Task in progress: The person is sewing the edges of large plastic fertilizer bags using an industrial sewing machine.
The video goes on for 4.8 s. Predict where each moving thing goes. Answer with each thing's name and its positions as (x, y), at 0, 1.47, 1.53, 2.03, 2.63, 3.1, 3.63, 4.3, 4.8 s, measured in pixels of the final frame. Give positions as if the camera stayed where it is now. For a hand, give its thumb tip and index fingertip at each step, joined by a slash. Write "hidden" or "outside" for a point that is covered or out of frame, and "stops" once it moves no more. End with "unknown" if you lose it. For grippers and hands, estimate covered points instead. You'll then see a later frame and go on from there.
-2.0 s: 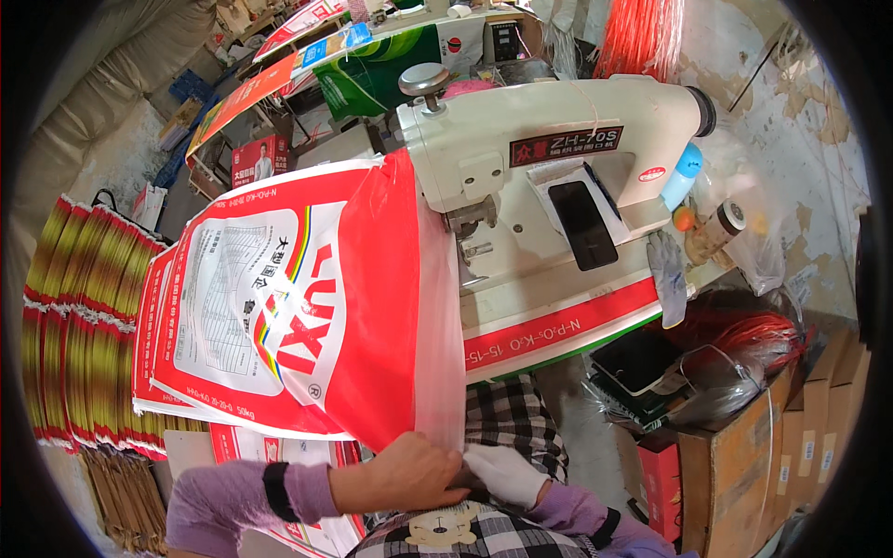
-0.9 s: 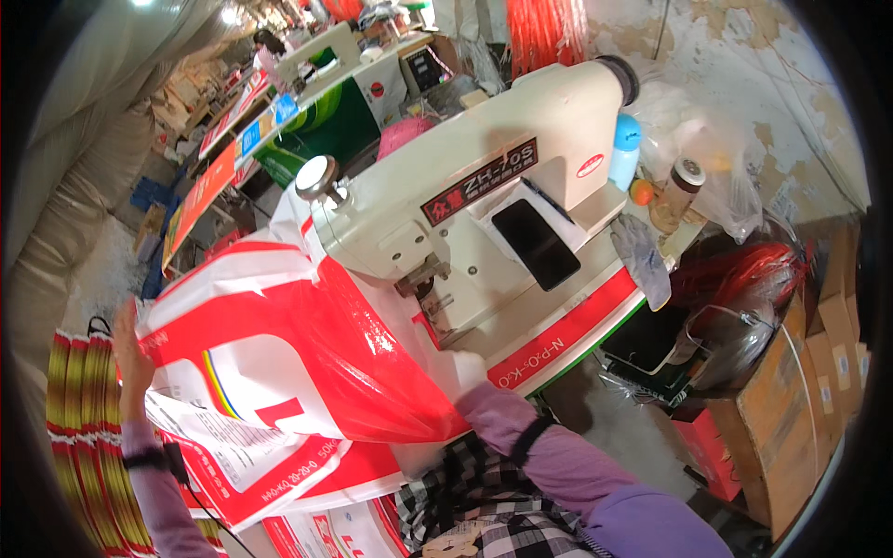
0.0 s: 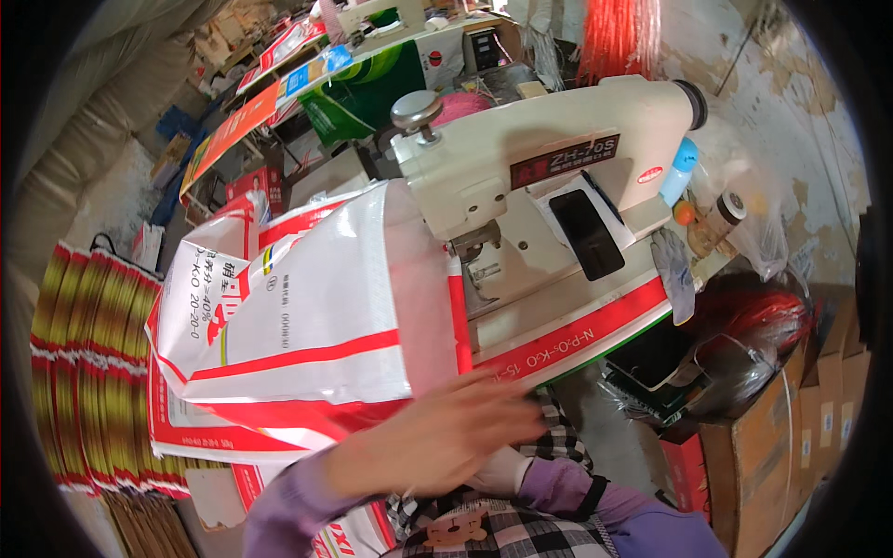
red and white LUXI fertilizer bag: (310, 321) (317, 326) (315, 329) (255, 353) (261, 548) (305, 535) (268, 516) stops
red and white LUXI fertilizer bag: (209, 432) (209, 432) (209, 432) (209, 432) (209, 432) (209, 432) (195, 377) (218, 362) (212, 382)
left hand: (487, 448)/(534, 431) (258, 448)/(228, 405) (244, 450)/(229, 413) (232, 474)/(240, 471) outside outside (429, 387)/(410, 372) (331, 389)/(315, 401) (347, 408)/(354, 416)
right hand: (446, 471)/(446, 462) (467, 427)/(470, 420) (454, 446)/(453, 433) (369, 440)/(367, 419) (362, 476)/(364, 473) (381, 444)/(382, 445) (434, 499)/(429, 494) (402, 361)/(416, 347) (365, 428)/(363, 423)

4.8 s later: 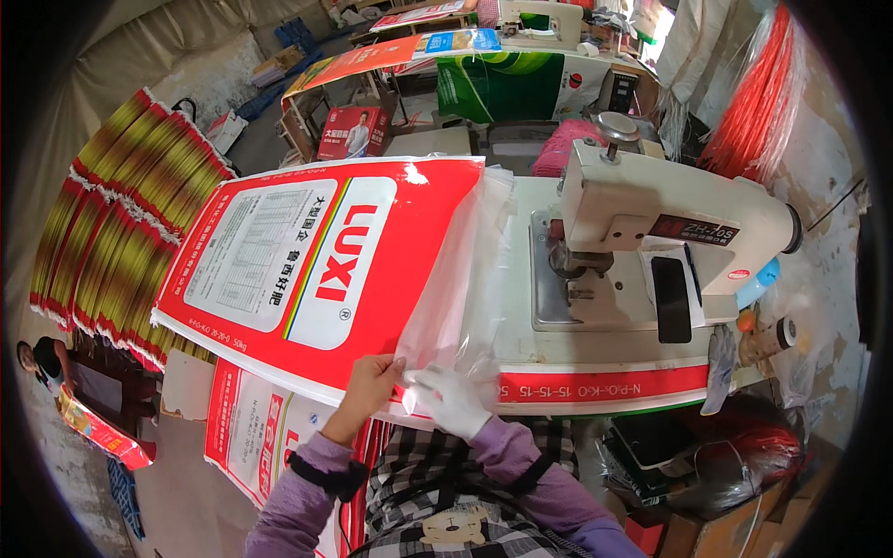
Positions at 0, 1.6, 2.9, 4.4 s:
red and white LUXI fertilizer bag: (324, 272) (333, 334) (402, 295) (442, 201)
left hand: (405, 363)/(405, 373) (259, 508)/(261, 497) (469, 210)/(483, 207) (420, 280)/(453, 271)
right hand: (415, 390)/(413, 384) (488, 332)/(500, 308) (544, 441)/(561, 419) (539, 332)/(543, 313)

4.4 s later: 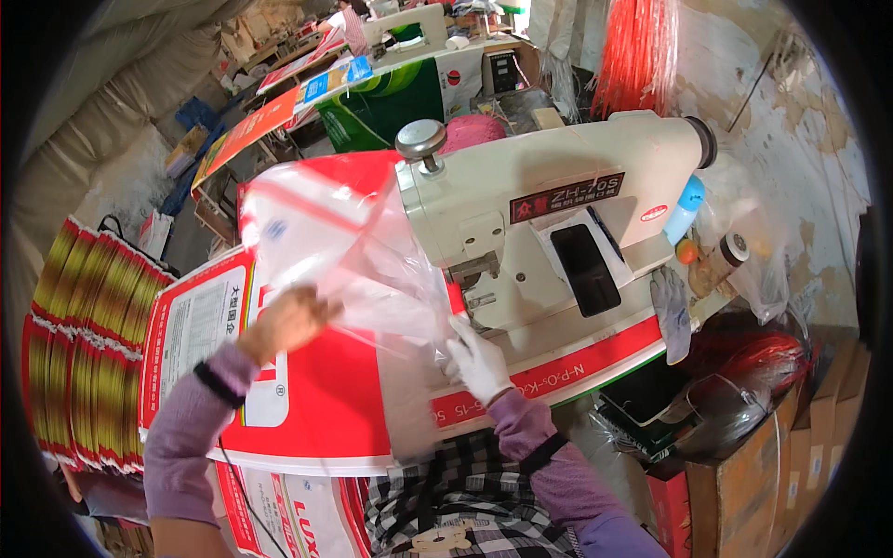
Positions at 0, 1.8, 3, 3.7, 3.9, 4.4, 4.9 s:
red and white LUXI fertilizer bag: (342, 251) (334, 331) (322, 335) (356, 295) (346, 331) (323, 267) (293, 354)
left hand: (331, 337)/(356, 320) (465, 510)/(497, 491) (448, 472)/(454, 459) (384, 374)/(393, 355) (452, 485)/(471, 468) (173, 188)/(182, 174) (267, 469)/(278, 380)
right hand: (460, 348)/(461, 327) (463, 330)/(463, 310) (476, 433)/(460, 419) (462, 371)/(473, 334) (448, 332)/(451, 322) (458, 354)/(453, 355) (421, 471)/(415, 461)

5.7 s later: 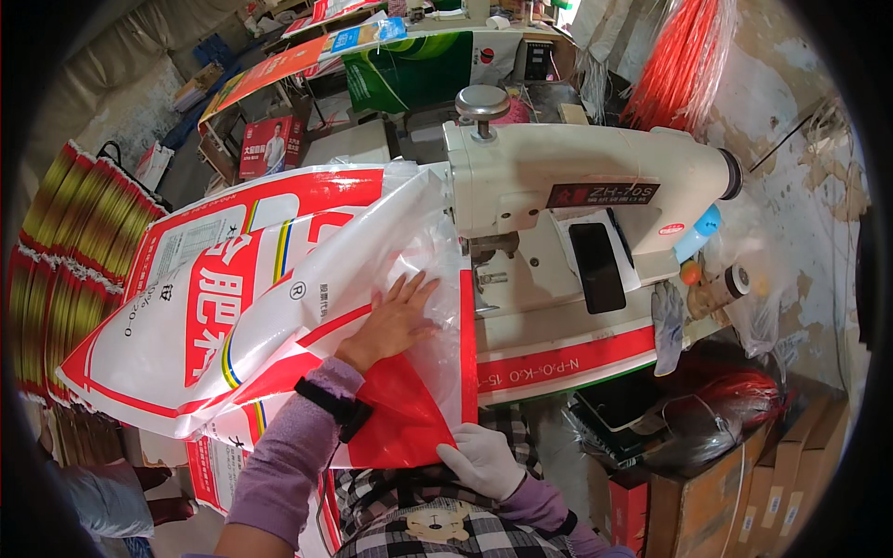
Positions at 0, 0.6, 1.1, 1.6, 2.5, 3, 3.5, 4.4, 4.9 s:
red and white LUXI fertilizer bag: (286, 328) (276, 334) (285, 329) (290, 331) (291, 269) (241, 311) (209, 456) (258, 463) (240, 472)
red and white LUXI fertilizer bag: (237, 216) (237, 216) (237, 216) (237, 216) (237, 216) (237, 216) (237, 216) (237, 216) (243, 292)
left hand: (432, 332)/(434, 284) (447, 301)/(456, 273) (447, 310)/(455, 297) (445, 344)/(449, 328) (225, 389)/(225, 358) (192, 447)/(220, 443) outside (280, 511)/(270, 498) (387, 361)/(381, 358)
right hand: (441, 450)/(449, 456) (440, 449)/(457, 460) (438, 449)/(452, 458) (442, 452)/(450, 457) (416, 414)/(397, 394) (388, 338)/(387, 310) (298, 426)/(285, 424) (355, 470)/(349, 464) (417, 412)/(411, 403)

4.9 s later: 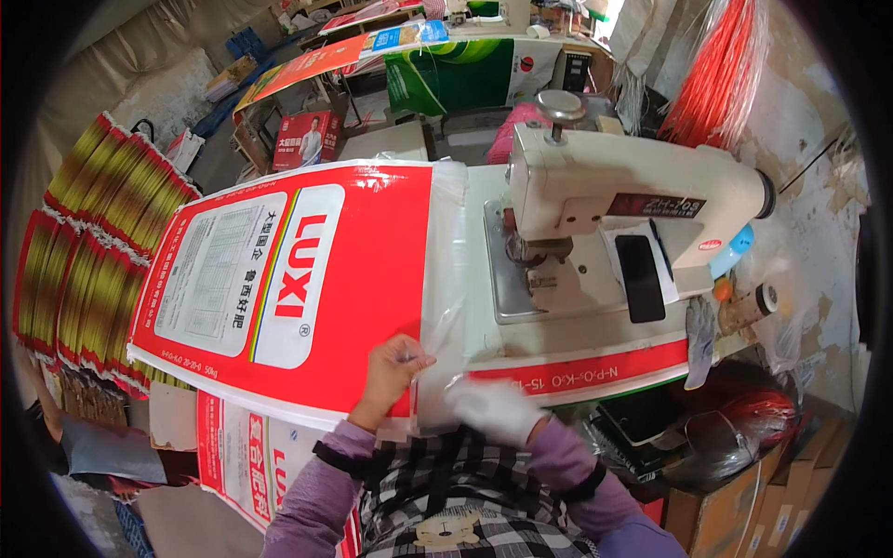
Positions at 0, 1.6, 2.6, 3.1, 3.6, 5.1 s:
red and white LUXI fertilizer bag: (286, 279) (250, 308) (271, 334) (273, 357) (331, 319) (396, 204)
left hand: (428, 359)/(422, 356) (381, 377)/(380, 379) (261, 515)/(258, 494) (269, 536)/(271, 517) (307, 194)/(316, 182) (369, 255)/(383, 246)
right hand: (460, 411)/(453, 402) (391, 410)/(383, 410) (477, 284)/(491, 270) (469, 310)/(466, 290) (488, 416)/(488, 389) (495, 324)/(499, 301)

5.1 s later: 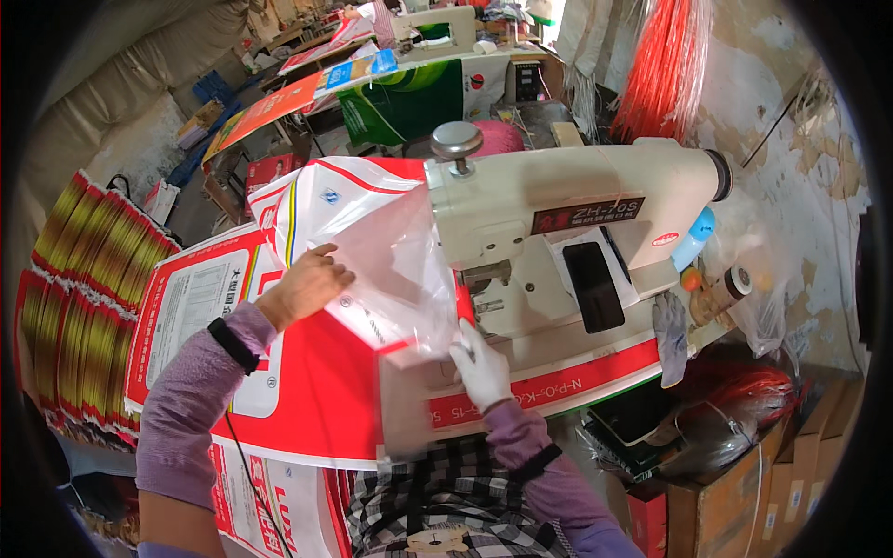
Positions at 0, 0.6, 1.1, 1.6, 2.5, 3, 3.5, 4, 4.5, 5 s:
red and white LUXI fertilizer bag: (356, 244) (357, 300) (365, 332) (368, 286) (338, 319) (338, 335) (336, 310) (319, 304) (228, 273) (291, 353)
left hand: (333, 296)/(345, 286) (439, 459)/(447, 447) (434, 497)/(431, 485) (444, 490)/(444, 483) (428, 486)/(425, 470) (429, 481)/(435, 463) (429, 461)/(439, 449) (331, 459)/(353, 412) (126, 212)/(124, 204) (466, 488)/(502, 453)
right hand: (460, 350)/(464, 327) (442, 413)/(437, 392) (448, 438)/(468, 403) (454, 401)/(456, 404) (462, 470)/(450, 451) (461, 412)/(468, 389) (456, 446)/(483, 392) (464, 335)/(470, 319) (481, 409)/(479, 383) (438, 479)/(429, 467)

